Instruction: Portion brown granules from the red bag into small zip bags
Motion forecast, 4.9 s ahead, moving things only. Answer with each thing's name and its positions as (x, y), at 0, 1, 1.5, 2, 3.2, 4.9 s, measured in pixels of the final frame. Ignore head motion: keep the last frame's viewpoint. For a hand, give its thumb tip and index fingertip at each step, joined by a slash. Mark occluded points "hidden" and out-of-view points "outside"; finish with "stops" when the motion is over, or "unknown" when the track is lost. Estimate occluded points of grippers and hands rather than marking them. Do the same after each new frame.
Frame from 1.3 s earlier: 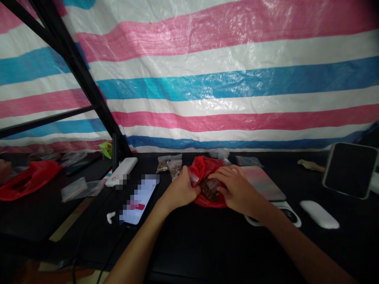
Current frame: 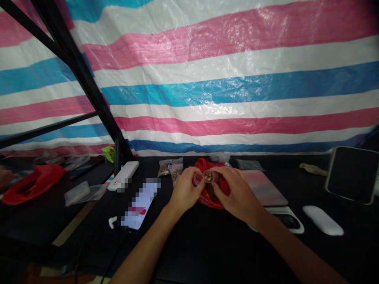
small clear zip bag: (197, 179) (199, 183) (199, 183) (179, 173) (189, 188) hidden
small clear plastic scoop cup: (210, 177) (208, 178) (216, 180) (213, 176) (211, 183) (208, 179)
left hand: (203, 178)/(202, 177) (205, 183)/(203, 180) (202, 187)/(199, 181) (184, 171)/(182, 170) (190, 170)/(191, 173) unknown
right hand: (214, 183)/(209, 173) (213, 182)/(209, 175) (222, 180)/(214, 174) (216, 178)/(214, 172) (218, 188)/(212, 180) (213, 184)/(210, 175)

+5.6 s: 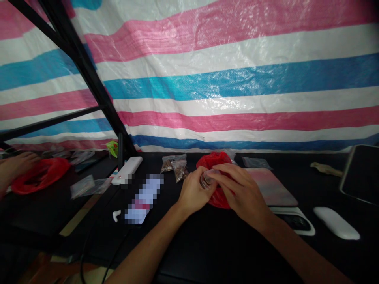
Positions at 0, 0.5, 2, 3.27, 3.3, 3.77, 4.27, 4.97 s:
small clear zip bag: (205, 181) (193, 173) (198, 186) (203, 179) (203, 180) (204, 180) (197, 185) (198, 187)
small clear plastic scoop cup: (211, 175) (219, 172) (218, 181) (213, 175) (212, 176) (216, 169) (212, 187) (218, 181)
left hand: (217, 181)/(214, 179) (208, 175)/(195, 169) (209, 181)/(203, 173) (213, 181)/(212, 175) (213, 181)/(212, 175) (215, 178)/(210, 178) (208, 171)/(199, 176) (203, 180)/(199, 176)
right hand: (221, 182)/(207, 174) (226, 175)/(218, 167) (222, 184)/(219, 180) (218, 180)/(210, 170) (218, 181)/(208, 170) (223, 176)/(215, 162) (215, 191)/(208, 186) (224, 185)/(216, 179)

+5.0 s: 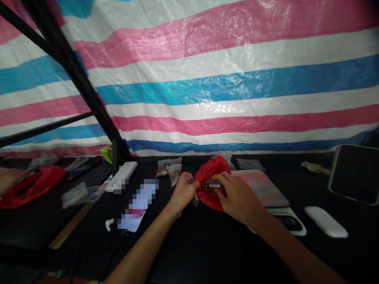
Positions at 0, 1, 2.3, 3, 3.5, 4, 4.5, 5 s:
small clear zip bag: (193, 192) (193, 191) (195, 183) (194, 190) (197, 184) (197, 184) (198, 184) (198, 189)
small clear plastic scoop cup: (213, 185) (213, 185) (218, 173) (212, 186) (209, 179) (218, 175) (214, 184) (212, 185)
left hand: (198, 184)/(194, 180) (201, 183)/(197, 178) (206, 180)/(201, 180) (205, 183)/(198, 180) (205, 183)/(202, 181) (205, 184)/(202, 180) (194, 185)/(199, 178) (197, 185)/(201, 181)
right hand: (219, 189)/(211, 183) (216, 190)/(212, 184) (221, 177)/(214, 167) (217, 190)/(209, 184) (213, 183)/(209, 174) (219, 179)/(217, 172) (220, 184)/(213, 180) (218, 187)/(211, 184)

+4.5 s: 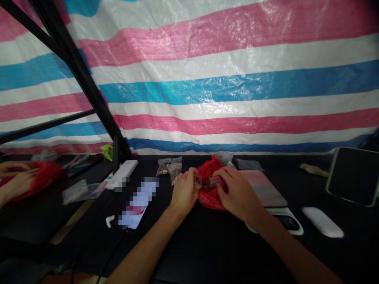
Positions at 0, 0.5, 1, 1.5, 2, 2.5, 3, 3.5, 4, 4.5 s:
small clear zip bag: (197, 182) (198, 187) (193, 179) (205, 177) (252, 184) (252, 183) (252, 181) (249, 181) (237, 174) (217, 179)
left hand: (194, 183)/(199, 177) (197, 183)/(200, 179) (200, 175)/(195, 173) (212, 185)/(204, 171) (201, 177)/(203, 182) (191, 172)/(196, 178) (188, 170)/(193, 171) (184, 170)/(188, 168) (184, 173)/(189, 169) (187, 174)/(190, 169)
right hand: (220, 183)/(213, 179) (218, 186)/(210, 182) (208, 188)/(203, 180) (219, 175)/(216, 174) (246, 167)/(242, 161) (253, 163)/(246, 156) (244, 183)/(244, 165) (243, 187)/(242, 168) (234, 177)/(226, 165) (220, 181)/(208, 165)

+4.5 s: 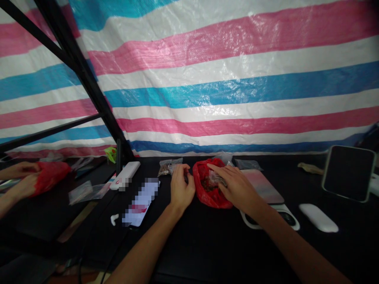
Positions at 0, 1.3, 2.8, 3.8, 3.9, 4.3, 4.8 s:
small clear zip bag: (217, 178) (242, 178) (233, 174) (249, 182) stops
right hand: (220, 180)/(208, 165) (249, 178)/(233, 164) (231, 177)/(223, 166) (252, 176)/(235, 165) (254, 173)/(238, 162) (263, 179)/(241, 162) (258, 183)/(239, 166)

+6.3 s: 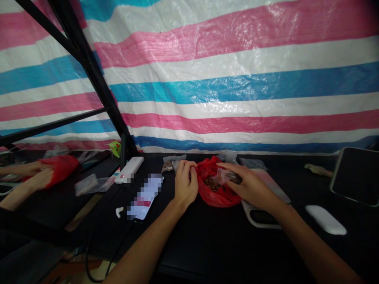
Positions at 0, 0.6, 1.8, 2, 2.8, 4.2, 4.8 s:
small clear zip bag: (229, 177) (253, 179) (254, 179) (255, 178) (218, 172) (212, 177) (213, 180)
left hand: (192, 167)/(198, 168) (192, 168)/(198, 169) (191, 168)/(197, 168) (193, 169)/(199, 169) (214, 179)/(214, 168) (214, 173)/(210, 171) (216, 174)/(215, 174)
right hand: (228, 180)/(216, 165) (258, 176)/(242, 161) (257, 184)/(243, 166) (251, 183)/(242, 167) (220, 179)/(218, 162) (219, 174)/(217, 174) (219, 174)/(219, 175)

